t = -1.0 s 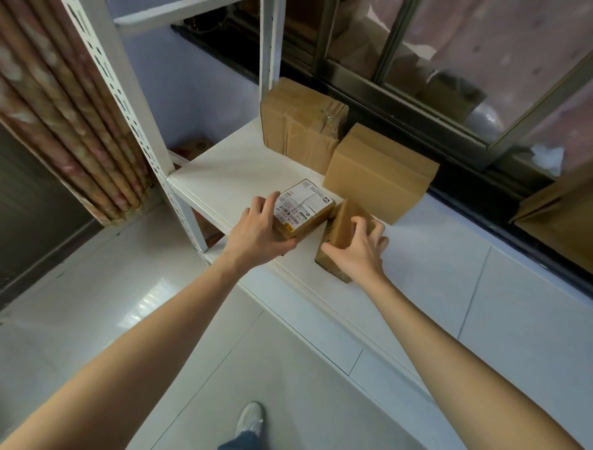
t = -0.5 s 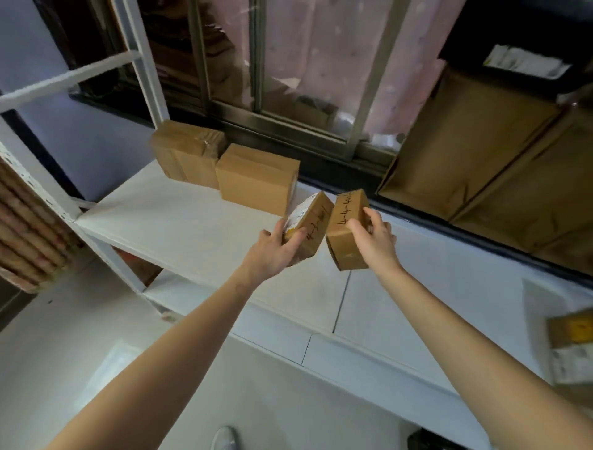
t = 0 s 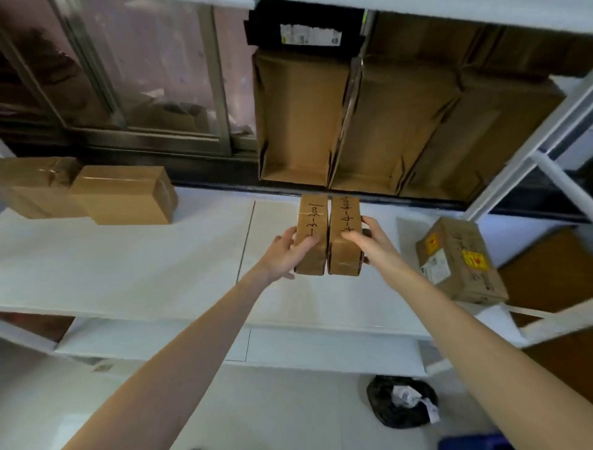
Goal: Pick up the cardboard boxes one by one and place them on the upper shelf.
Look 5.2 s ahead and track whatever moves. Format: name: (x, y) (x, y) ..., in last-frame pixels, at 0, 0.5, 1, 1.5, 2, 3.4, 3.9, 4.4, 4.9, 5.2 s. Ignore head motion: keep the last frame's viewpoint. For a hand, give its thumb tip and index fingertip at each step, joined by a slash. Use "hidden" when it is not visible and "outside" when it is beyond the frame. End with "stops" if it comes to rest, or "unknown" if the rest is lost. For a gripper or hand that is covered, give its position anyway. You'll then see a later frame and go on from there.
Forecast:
small box with white label, marked 4-3-3001: (312, 234) (377, 280) (397, 281) (401, 287) stops
small box marked 4-4-4004: (346, 235) (407, 282) (429, 281) (432, 288) stops
worn, heavily taped cardboard box: (39, 187) (39, 187) (39, 187) (39, 187) (39, 187) (39, 187) (42, 190) (3, 193) (79, 188) (183, 201)
plain smooth cardboard box: (125, 195) (125, 195) (125, 195) (125, 195) (125, 195) (125, 195) (134, 197) (139, 186) (225, 190) (327, 200)
left hand: (320, 228)/(304, 225) (397, 290)/(374, 276) (415, 302)/(399, 282) (388, 261)/(364, 232) (240, 211)/(209, 177) (25, 205)/(9, 162) (52, 203)/(42, 154) (32, 202)/(9, 145) (120, 183)/(68, 129) (229, 191)/(172, 137)
right hand: (341, 226)/(352, 215) (406, 287)/(421, 264) (428, 294)/(431, 285) (411, 260)/(418, 235) (264, 206)/(272, 167) (90, 205)/(90, 156) (117, 211)/(115, 163) (108, 197)/(118, 142) (193, 202)/(226, 139) (310, 214)/(354, 145)

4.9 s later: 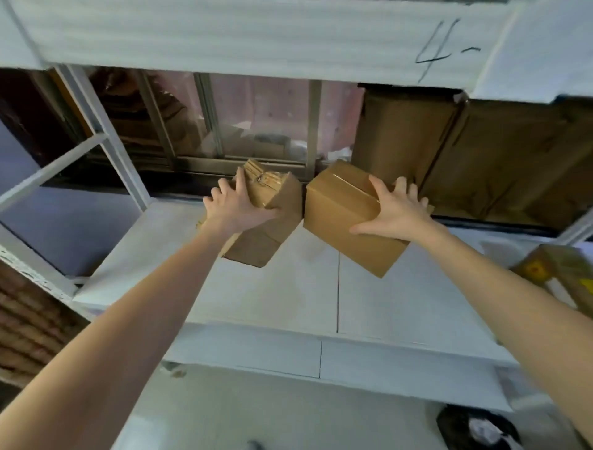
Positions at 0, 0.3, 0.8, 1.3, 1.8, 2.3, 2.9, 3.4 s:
worn, heavily taped cardboard box: (255, 215) (353, 229) (430, 238) (450, 248) (494, 281) (518, 287) (527, 288) (527, 288)
plain smooth cardboard box: (359, 217) (461, 228) (535, 228) (524, 219) (512, 225) (507, 223) (496, 228) (483, 245)
left hand: (282, 211)/(239, 167) (385, 220)/(330, 174) (451, 236)/(406, 194) (460, 247)/(420, 209) (509, 268)/(454, 240) (499, 262)/(459, 241) (490, 242)/(477, 210) (486, 264)/(460, 243)
right hand: (347, 229)/(371, 175) (466, 243)/(503, 182) (545, 244)/(580, 186) (532, 235)/(557, 185) (524, 243)/(535, 196) (521, 243)/(525, 197) (507, 250)/(504, 204) (503, 263)/(488, 233)

